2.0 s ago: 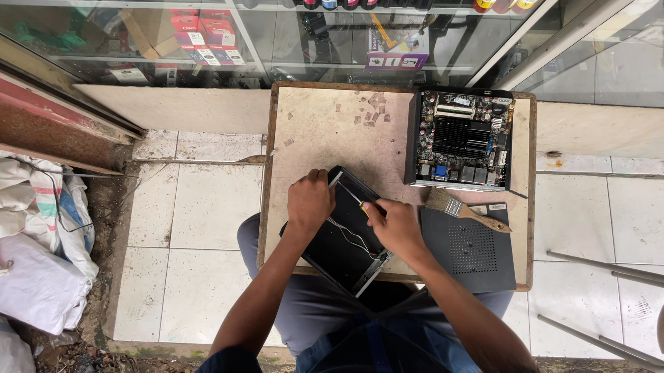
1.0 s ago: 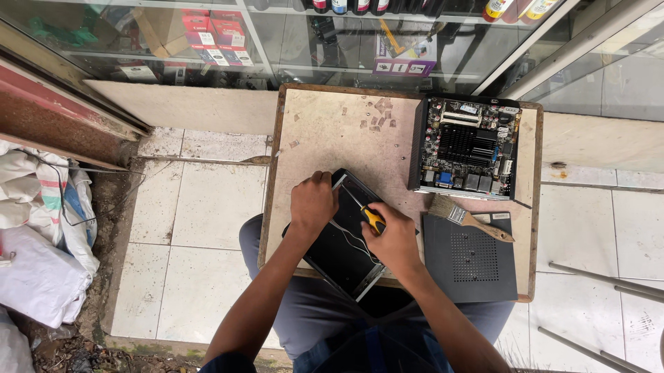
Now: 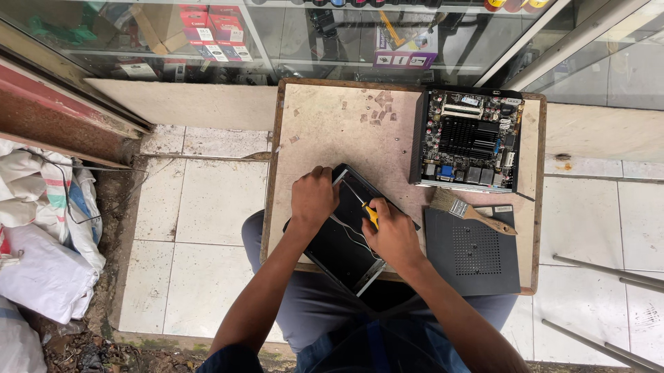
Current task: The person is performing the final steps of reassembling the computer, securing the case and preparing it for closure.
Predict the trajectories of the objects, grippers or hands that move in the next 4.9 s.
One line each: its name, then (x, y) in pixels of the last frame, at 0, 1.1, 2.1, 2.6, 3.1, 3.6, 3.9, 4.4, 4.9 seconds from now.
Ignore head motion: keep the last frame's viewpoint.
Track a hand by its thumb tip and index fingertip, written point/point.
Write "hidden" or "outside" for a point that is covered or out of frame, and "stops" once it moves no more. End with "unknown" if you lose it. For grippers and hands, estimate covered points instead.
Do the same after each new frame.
right hand: (364, 221)/(371, 207) (362, 217)/(367, 204) (363, 219)/(372, 210) (370, 216)/(374, 202) (343, 228)/(355, 210) (360, 216)/(367, 202) (359, 214)/(356, 217) (360, 222)/(368, 211) (370, 210)/(371, 198)

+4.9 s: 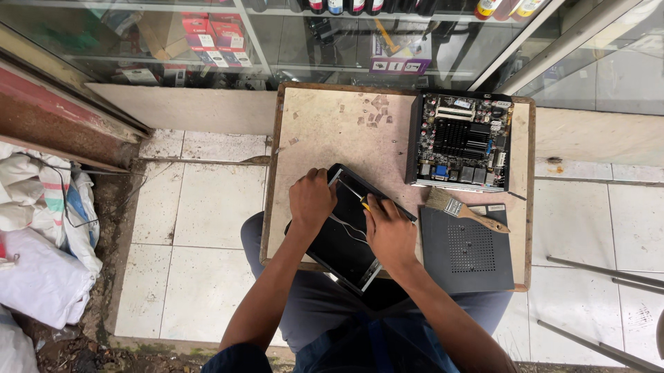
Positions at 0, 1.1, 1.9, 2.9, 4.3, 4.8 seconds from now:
right hand: (368, 210)/(369, 198) (361, 214)/(369, 202) (357, 200)/(353, 208) (358, 201)/(358, 199) (357, 201)/(351, 206) (354, 219)/(355, 198)

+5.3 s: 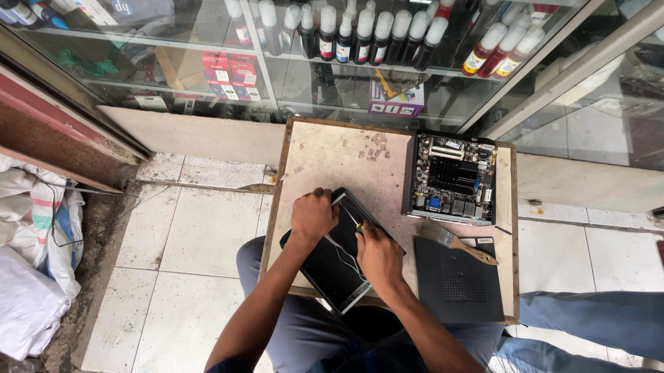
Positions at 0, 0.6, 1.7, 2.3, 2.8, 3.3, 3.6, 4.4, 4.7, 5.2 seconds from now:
right hand: (357, 235)/(364, 225) (357, 231)/(347, 235) (355, 241)/(359, 226) (350, 247)/(362, 224) (355, 236)/(358, 234) (353, 248)/(357, 231) (354, 241)/(359, 230) (357, 240)/(362, 227) (359, 233)/(354, 235) (353, 244)/(358, 228)

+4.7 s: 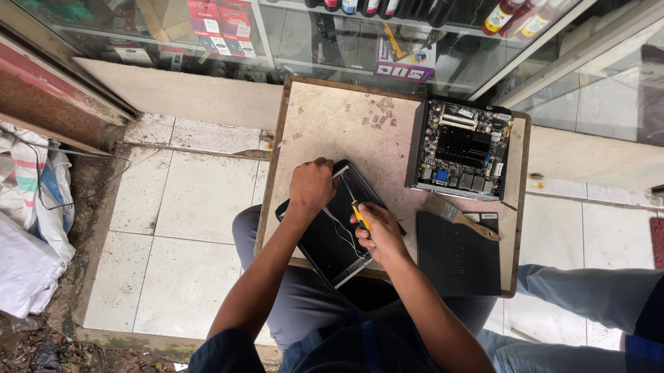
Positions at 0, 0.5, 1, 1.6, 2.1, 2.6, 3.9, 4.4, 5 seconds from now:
yellow and black screwdriver: (357, 208) (355, 207) (352, 211) (373, 226) (375, 227) (389, 227) (375, 250) (349, 254) (334, 238)
left hand: (337, 181)/(329, 171) (336, 182)/(329, 171) (339, 184)/(330, 170) (372, 180)/(360, 161) (364, 110)/(361, 112) (375, 110)/(377, 100) (338, 225)/(331, 210) (321, 233)/(321, 212) (313, 205)/(306, 191)
right hand: (361, 205)/(355, 207) (354, 217)/(360, 200) (354, 204)/(345, 198) (366, 237)/(373, 216) (368, 238)/(371, 221) (380, 237)/(380, 219) (374, 258)/(370, 238) (347, 266)/(343, 247) (332, 247)/(329, 230)

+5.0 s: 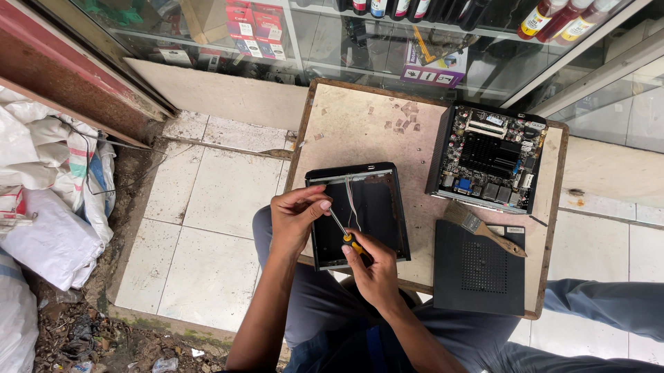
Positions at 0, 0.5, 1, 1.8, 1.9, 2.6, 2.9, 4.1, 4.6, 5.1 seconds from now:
black computer case shell with wires: (358, 216) (358, 216) (358, 216) (358, 216) (358, 216) (358, 216) (358, 216) (353, 192) (355, 189) (356, 188)
yellow and black screwdriver: (349, 238) (354, 236) (357, 238) (359, 236) (359, 236) (359, 235) (360, 236) (361, 202) (355, 204) (345, 202)
left hand: (329, 204)/(323, 189) (341, 213)/(332, 187) (344, 222)/(335, 191) (352, 218)/(340, 188) (350, 216)/(340, 189) (353, 219)/(340, 186) (354, 217)/(343, 190) (306, 170)/(309, 157) (300, 180)/(304, 167) (300, 183)/(305, 171)
right hand: (346, 247)/(344, 230) (351, 246)/(348, 230) (354, 247)/(352, 230) (356, 244)/(355, 228) (356, 245)/(355, 228) (356, 245)/(356, 228) (357, 246)/(357, 228) (358, 210)/(360, 198) (353, 212)/(355, 201) (343, 208)/(345, 200)

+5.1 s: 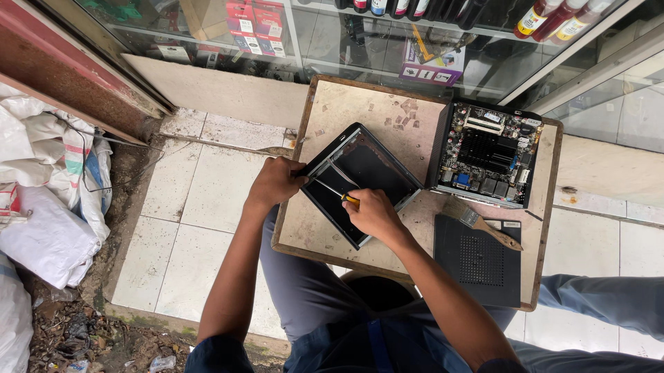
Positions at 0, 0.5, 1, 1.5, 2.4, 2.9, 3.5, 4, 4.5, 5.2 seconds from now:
yellow and black screwdriver: (347, 198) (343, 199) (341, 199) (341, 200) (337, 199) (333, 202) (345, 200) (347, 205) (349, 202) (348, 208)
right hand: (345, 204)/(347, 197) (342, 206)/(343, 198) (341, 205)/(342, 197) (341, 208)/(344, 193) (346, 208)/(344, 197) (336, 210)/(333, 203) (347, 206)/(345, 195) (350, 212)/(347, 200) (352, 210)/(350, 197) (352, 216)/(349, 204)

